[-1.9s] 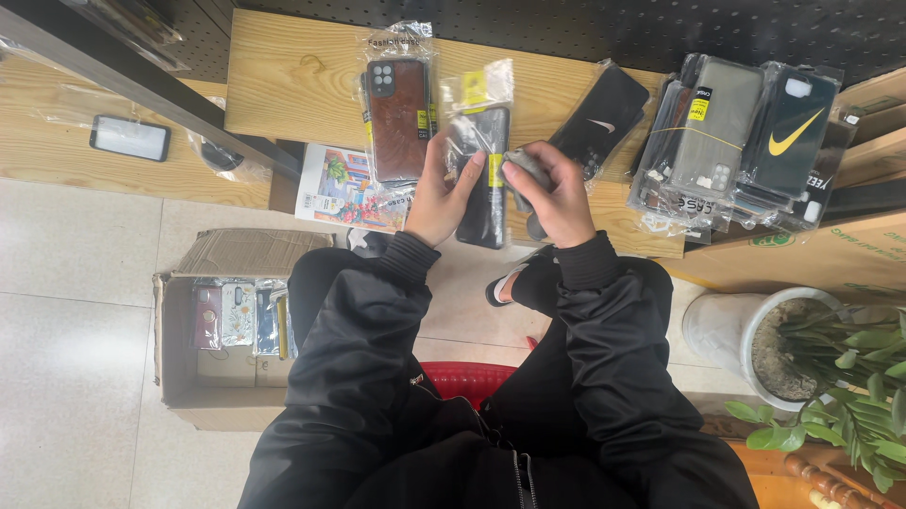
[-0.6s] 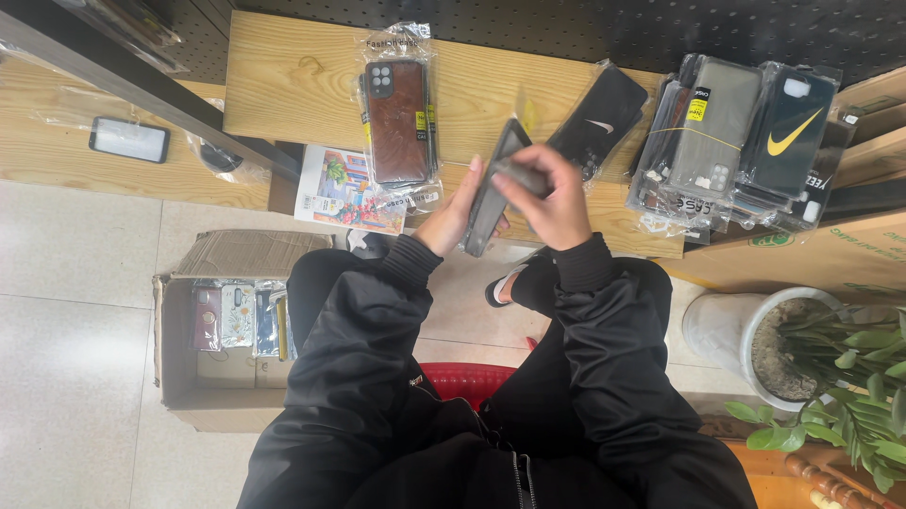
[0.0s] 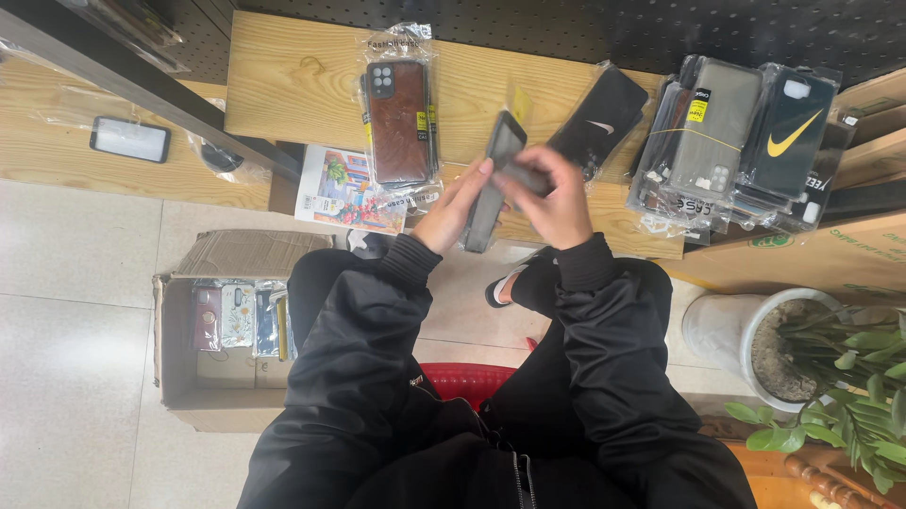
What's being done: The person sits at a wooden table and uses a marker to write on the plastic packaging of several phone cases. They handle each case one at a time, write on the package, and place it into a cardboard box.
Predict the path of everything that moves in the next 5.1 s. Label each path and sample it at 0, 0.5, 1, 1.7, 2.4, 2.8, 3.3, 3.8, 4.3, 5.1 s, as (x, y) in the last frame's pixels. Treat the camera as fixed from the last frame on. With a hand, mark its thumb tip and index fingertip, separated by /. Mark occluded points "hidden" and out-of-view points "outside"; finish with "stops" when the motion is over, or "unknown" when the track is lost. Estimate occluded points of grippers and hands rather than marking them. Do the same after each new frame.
gray cloth: (525, 177) (542, 164) (537, 170) (570, 170) (584, 166) (588, 166) (593, 162) (606, 145) (609, 145) (544, 186)
black patterned phone case in yellow-labeled bag: (493, 180) (496, 188) (424, 121) (404, 121) (416, 129) stops
black phone case with white swoosh: (599, 123) (599, 123) (599, 123) (599, 123) (599, 123) (602, 121) (600, 117) (606, 98) (598, 100) (494, 122)
left hand: (508, 159)/(506, 151) (511, 174)/(517, 162) (449, 137)/(421, 88) (444, 135)/(387, 95) (420, 162)/(409, 121) (413, 159)/(412, 122) (414, 161)/(412, 123) (417, 159)/(414, 125) (418, 160)/(413, 125) (438, 139)/(472, 130)
right hand: (495, 177)/(512, 161) (516, 155)/(528, 154) (513, 162)/(530, 167) (555, 183)/(585, 173) (566, 182)/(604, 149) (584, 181)/(606, 147) (586, 176)/(602, 144) (595, 142)/(616, 124) (591, 133)/(597, 118) (523, 185)/(514, 176)

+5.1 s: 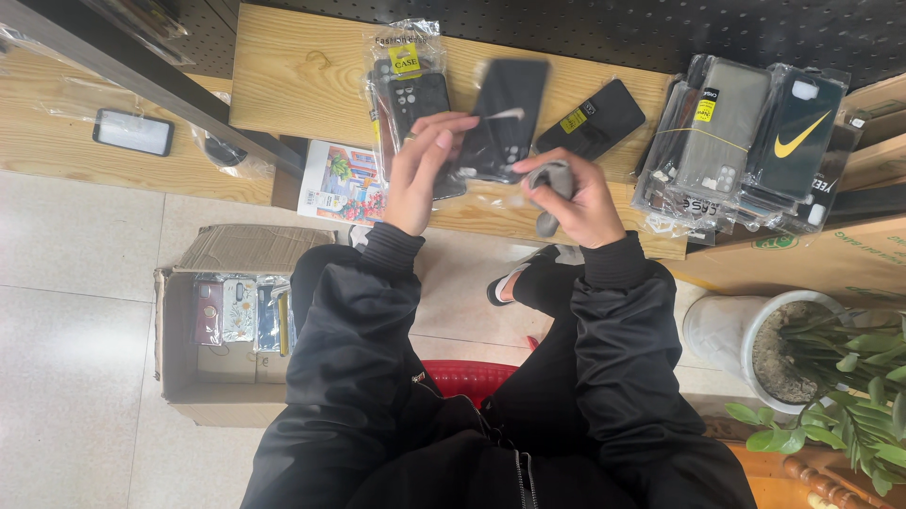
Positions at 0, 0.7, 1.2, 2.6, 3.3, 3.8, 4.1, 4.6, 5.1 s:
gray cloth: (549, 184) (534, 192) (533, 186) (566, 154) (537, 167) (543, 161) stops
black phone case with white swoosh: (503, 119) (506, 123) (493, 118) (515, 144) (498, 133) (501, 136) stops
left hand: (445, 135)/(478, 127) (469, 147)/(478, 105) (476, 163)/(476, 115) (495, 187)/(510, 137) (473, 175)/(497, 145) (473, 174)/(496, 150) (476, 177)/(500, 150) (478, 179)/(505, 148) (484, 177)/(505, 137)
right hand: (528, 183)/(520, 173) (509, 199)/(495, 187) (505, 198)/(509, 144) (545, 146)/(562, 136) (518, 164)/(533, 151) (525, 158)/(542, 148) stops

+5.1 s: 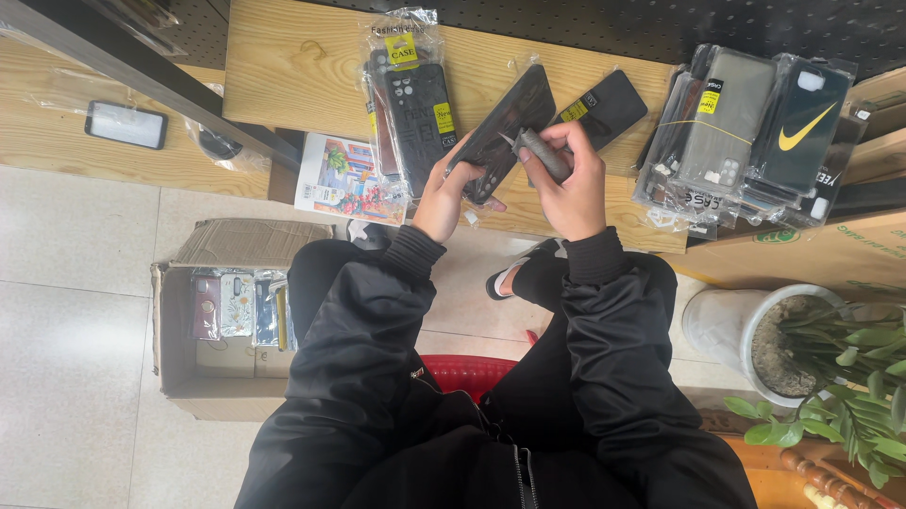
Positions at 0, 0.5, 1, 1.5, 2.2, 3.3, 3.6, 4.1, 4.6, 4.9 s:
gray cloth: (544, 154) (544, 154) (545, 154) (545, 153) (542, 155) (541, 155) (536, 158) (551, 150) (559, 149) (566, 145)
black phone case with white swoosh: (503, 134) (503, 134) (506, 136) (506, 136) (506, 137) (506, 138) (504, 133) (509, 141) (516, 155) (517, 160)
left hand: (483, 171)/(505, 130) (483, 171)/(503, 124) (482, 171)/(505, 123) (482, 171)/(503, 126) (484, 174)/(502, 123) (486, 176)/(502, 123) (481, 175)/(497, 123) (488, 183)/(504, 129) (496, 193)/(516, 146) (494, 196)/(518, 161)
right hand: (526, 151)/(540, 143) (527, 152)/(539, 143) (527, 150)/(540, 143) (526, 150)/(540, 141) (525, 151)/(537, 142) (523, 152)/(536, 143) (518, 156)/(531, 145) (532, 146)/(548, 134) (540, 143)/(553, 131) (549, 135)/(564, 125)

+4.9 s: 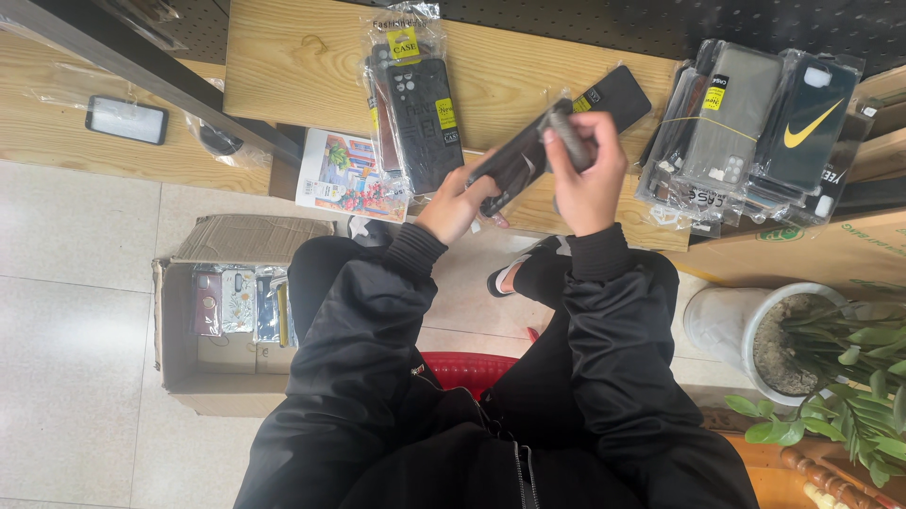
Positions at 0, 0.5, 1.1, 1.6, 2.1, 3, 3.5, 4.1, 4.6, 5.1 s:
gray cloth: (569, 141) (580, 140) (577, 139) (583, 138) (561, 142) (556, 145) (555, 145) (547, 148) stops
black phone case with white swoosh: (520, 157) (524, 160) (520, 155) (520, 157) (510, 132) (508, 133) (507, 136) stops
left hand: (496, 193)/(520, 158) (501, 195)/(525, 179) (493, 187)/(521, 171) (499, 197)/(524, 175) (480, 173)/(508, 127) (481, 170)/(508, 136) (482, 172)/(512, 134) (487, 154)/(506, 118) (491, 146)/(506, 116) (490, 145)/(506, 117)
right hand: (551, 131)/(566, 121) (563, 128)/(577, 124) (560, 126)/(576, 120) (573, 124)/(590, 120) (541, 136)/(558, 126) (540, 138)/(553, 132) (539, 139)/(552, 133) (532, 144)/(542, 136) stops

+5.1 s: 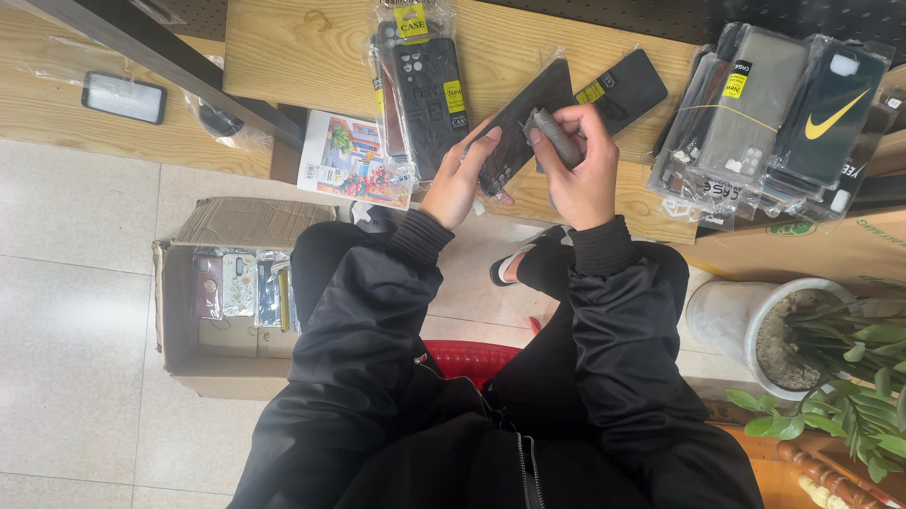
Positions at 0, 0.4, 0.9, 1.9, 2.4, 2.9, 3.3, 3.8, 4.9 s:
gray cloth: (553, 137) (553, 137) (552, 138) (552, 138) (551, 139) (574, 128) (574, 128) (589, 127) (614, 118)
black phone case with white swoosh: (518, 127) (518, 127) (518, 127) (521, 130) (520, 129) (520, 123) (512, 115) (533, 123) (546, 143)
left hand: (501, 131)/(517, 102) (501, 131)/(514, 103) (500, 133)/(512, 104) (503, 138)/(515, 106) (502, 136)/(513, 106) (494, 131)/(515, 94) (477, 125)/(497, 92) (499, 140)/(517, 107) (517, 166)/(528, 169)
right hand: (540, 132)/(551, 124) (538, 133)/(551, 125) (539, 132)/(549, 126) (538, 134)/(547, 127) (538, 134)/(548, 127) (556, 121)/(572, 107) (558, 119)/(571, 108) (579, 116)/(592, 106) (607, 103)/(621, 95)

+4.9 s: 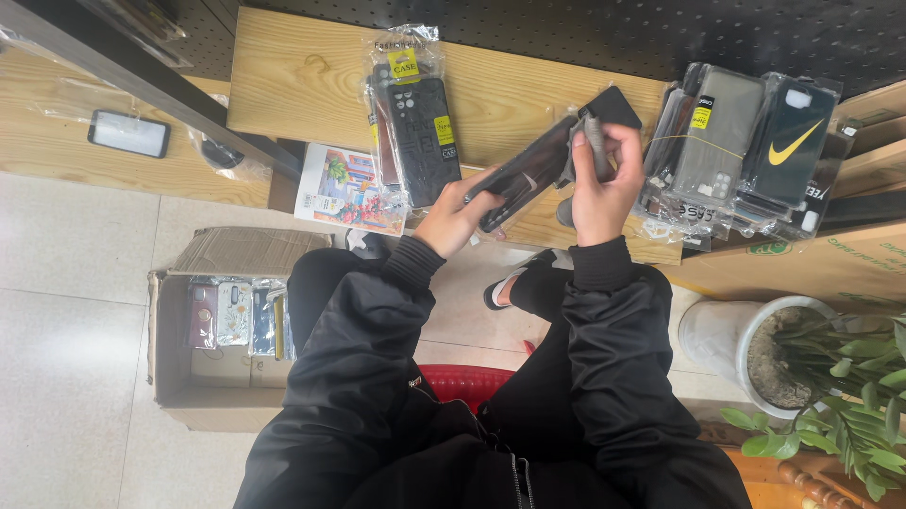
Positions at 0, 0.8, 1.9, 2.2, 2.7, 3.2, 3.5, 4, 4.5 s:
gray cloth: (590, 148) (535, 207) (545, 190) (521, 206) (534, 196) (561, 161) (518, 181) (528, 177) (567, 162)
black phone case with white swoosh: (524, 173) (428, 110) (416, 118) stops
plain dark phone case with yellow sticker: (610, 113) (610, 113) (589, 121) (538, 79) (455, 94) (514, 150) (484, 129) (499, 150) (519, 159)
left hand: (502, 193)/(512, 196) (424, 129)/(412, 99) (378, 139)/(365, 115) (434, 143)/(446, 107) (445, 145)/(442, 112) (501, 192)/(503, 137) (467, 166)/(466, 118) (477, 180)/(490, 130) (496, 220)/(524, 143)
right hand: (583, 135)/(595, 128) (551, 150)/(537, 180) (584, 149)/(552, 165) (548, 153)/(506, 176) (535, 158)/(528, 171) (544, 148)/(554, 138) (494, 180)/(505, 162) (502, 171)/(515, 157) (551, 148)/(564, 137)

